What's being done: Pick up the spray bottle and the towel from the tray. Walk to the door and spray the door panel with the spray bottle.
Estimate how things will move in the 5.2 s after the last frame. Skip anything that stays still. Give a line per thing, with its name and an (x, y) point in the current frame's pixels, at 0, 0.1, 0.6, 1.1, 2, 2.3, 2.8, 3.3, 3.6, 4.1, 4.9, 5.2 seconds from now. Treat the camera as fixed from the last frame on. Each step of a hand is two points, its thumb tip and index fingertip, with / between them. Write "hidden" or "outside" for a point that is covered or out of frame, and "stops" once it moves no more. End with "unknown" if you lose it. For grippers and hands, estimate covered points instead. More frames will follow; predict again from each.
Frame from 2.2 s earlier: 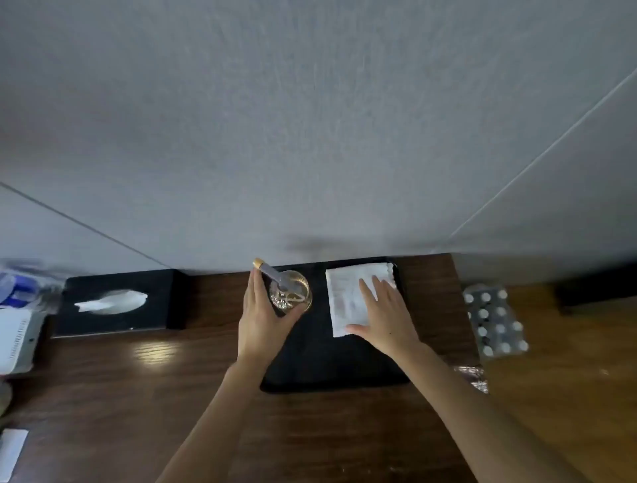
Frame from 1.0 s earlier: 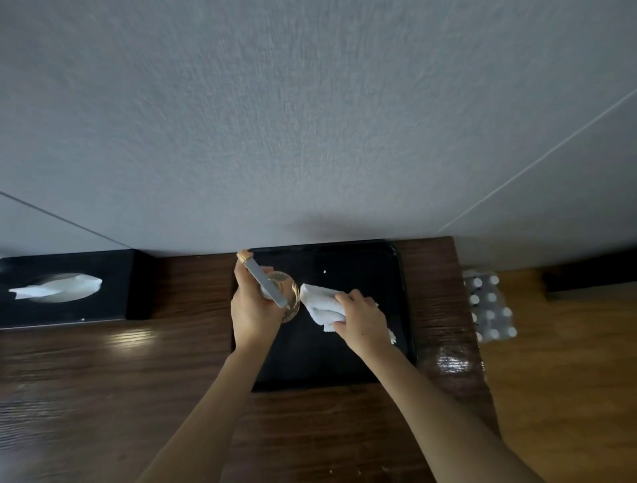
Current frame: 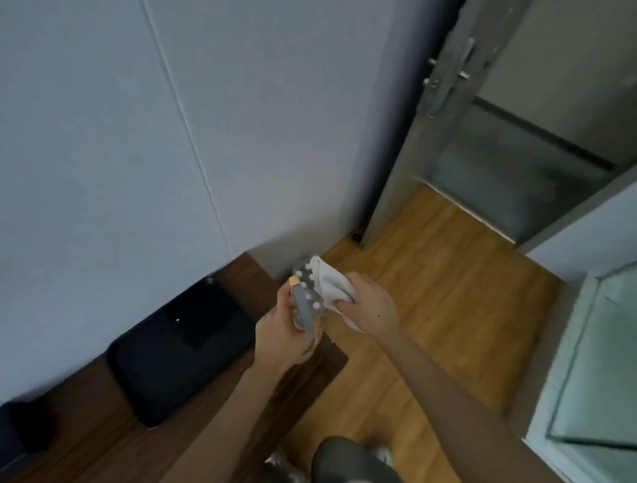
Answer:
amber spray bottle with grey trigger head: (307, 326) (341, 338) (506, 361) (566, 267) (563, 143) (531, 123) (535, 95) (564, 43) outside outside outside outside
white folded towel: (333, 289) (368, 297) (531, 345) (602, 267) (578, 127) (542, 103) (528, 76) (549, 26) outside outside outside outside
left hand: (319, 312)/(293, 283) (356, 322)/(332, 289) (533, 356)/(502, 326) (584, 269)/(570, 245) (569, 137)/(555, 129) (536, 119)/(519, 111) (539, 86)/(515, 84) (565, 33)/(547, 25) outside outside outside outside
right hand: (337, 297)/(343, 279) (370, 307)/(377, 290) (534, 354)/(536, 343) (601, 270)/(607, 270) (582, 127)/(579, 125) (544, 104)/(544, 104) (531, 80)/(533, 76) (551, 33)/(551, 28) outside outside outside outside

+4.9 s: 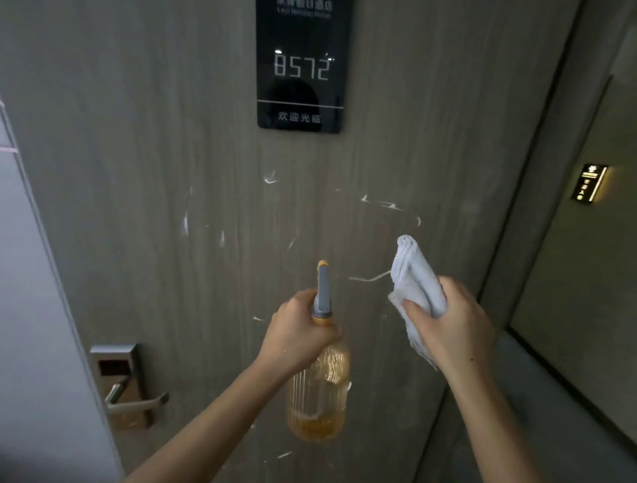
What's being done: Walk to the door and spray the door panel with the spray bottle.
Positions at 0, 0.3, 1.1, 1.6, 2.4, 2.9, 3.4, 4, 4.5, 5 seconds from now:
amber spray bottle with grey trigger head: (318, 370) (354, 375) (352, 426) outside outside outside outside outside outside outside
white folded towel: (417, 293) (454, 309) (420, 361) (342, 398) (362, 466) (387, 467) outside outside outside outside
left hand: (340, 331)/(328, 315) (378, 336)/(366, 322) (370, 388)/(356, 368) (290, 449)/(281, 419) (311, 460)/(303, 438) (343, 464)/(330, 448) outside/(360, 482) outside outside outside
right hand: (405, 301)/(426, 301) (453, 320)/(464, 315) (423, 372)/(434, 368) (348, 413)/(359, 408) (368, 470)/(375, 464) (394, 471)/(401, 467) outside outside outside outside

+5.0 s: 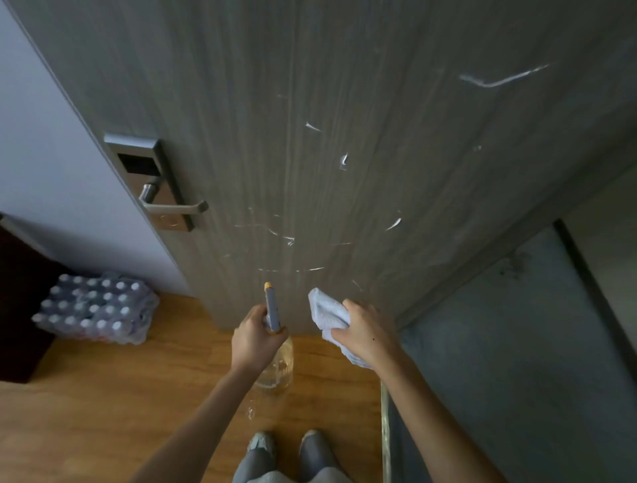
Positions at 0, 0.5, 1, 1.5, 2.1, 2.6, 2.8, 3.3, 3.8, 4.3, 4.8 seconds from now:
amber spray bottle with grey trigger head: (275, 354) (331, 348) (382, 341) (385, 340) (311, 341) (259, 341) (253, 354) (303, 364) (332, 363) (334, 364) (285, 376)
white folded towel: (333, 321) (388, 336) (420, 346) (430, 349) (393, 352) (299, 316) (296, 323) (354, 341) (368, 347) (364, 347) (307, 360)
left hand: (284, 329)/(275, 319) (341, 326)/(332, 314) (387, 321)/(380, 305) (392, 319)/(383, 297) (318, 321)/(306, 304) (261, 324)/(251, 311) (255, 335)/(245, 320) (307, 348)/(302, 336) (339, 350)/(338, 339) (342, 350)/(341, 339) (291, 368)/(285, 352)
right hand: (333, 322)/(342, 318) (394, 338)/(402, 337) (424, 346)/(434, 348) (433, 348)/(442, 350) (393, 354)/(403, 352) (302, 321)/(311, 317) (299, 329)/(309, 325) (354, 347)/(362, 347) (366, 350)/(373, 352) (363, 350)/(370, 354) (307, 363)/(314, 363)

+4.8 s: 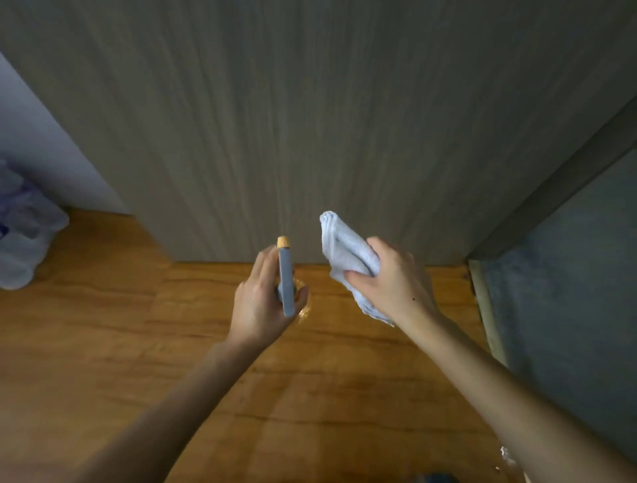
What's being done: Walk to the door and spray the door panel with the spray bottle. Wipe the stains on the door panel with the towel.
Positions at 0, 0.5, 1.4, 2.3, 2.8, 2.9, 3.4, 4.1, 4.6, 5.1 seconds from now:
amber spray bottle with grey trigger head: (292, 297) (265, 381) hidden hidden hidden hidden hidden hidden hidden hidden
white folded towel: (351, 261) (321, 334) hidden hidden hidden hidden hidden hidden hidden hidden
left hand: (308, 288)/(290, 249) (284, 376)/(257, 338) unknown
right hand: (353, 271)/(372, 269) (318, 341)/(335, 335) unknown

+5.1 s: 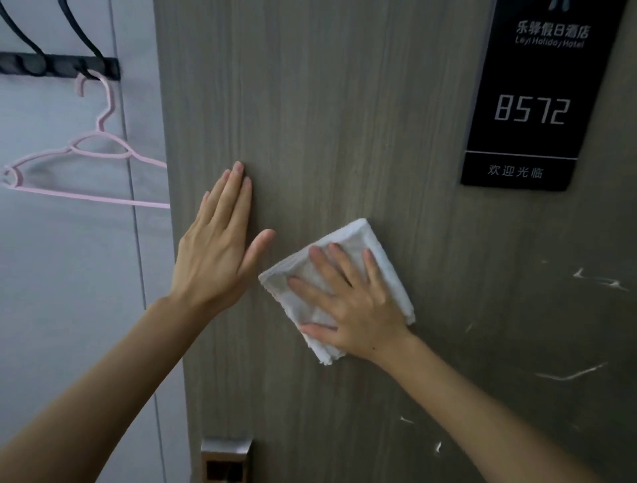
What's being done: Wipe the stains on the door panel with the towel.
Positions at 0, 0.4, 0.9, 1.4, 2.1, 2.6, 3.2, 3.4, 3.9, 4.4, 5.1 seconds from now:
white folded towel: (337, 290) (362, 148) (418, 217) (554, 266) (604, 281) (591, 331) (576, 378) outside outside (580, 320) (482, 344)
left hand: (269, 225)/(241, 175) (253, 218)/(240, 170) (290, 239)/(262, 182) (470, 285)/(443, 227) (472, 282)/(444, 224) (474, 282)/(442, 225) (468, 284)/(441, 226) (473, 285)/(449, 224) (596, 312)/(585, 261) (609, 292)/(595, 235) (432, 278)/(408, 224)
right hand: (302, 315)/(294, 267) (297, 158)/(323, 94) (368, 229)/(387, 171) (497, 277)/(518, 226) (555, 288)/(575, 244) (544, 347)/(559, 302) (541, 393)/(544, 353) outside outside (540, 343)/(543, 298) (454, 366)/(446, 323)

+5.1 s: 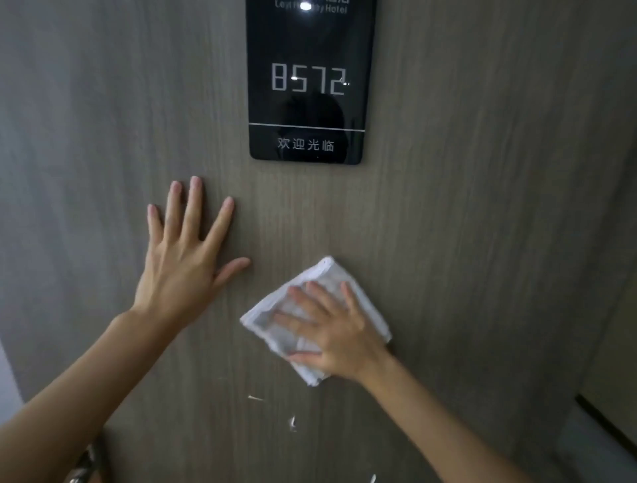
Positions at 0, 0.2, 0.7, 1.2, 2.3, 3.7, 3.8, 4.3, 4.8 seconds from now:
white folded towel: (317, 320) (358, 233) (250, 391) (273, 404) (442, 324) (276, 417) (258, 439) outside outside
left hand: (245, 255)/(223, 201) (221, 252)/(205, 196) (151, 332)/(143, 285) (181, 339)/(166, 295) (291, 357)/(290, 314) outside/(166, 481) outside outside outside
right hand: (291, 343)/(278, 301) (306, 231)/(342, 187) (241, 405)/(211, 384) (256, 422)/(244, 390) (401, 332)/(421, 292) (242, 427)/(258, 392) (223, 453)/(234, 418) outside/(195, 475) outside

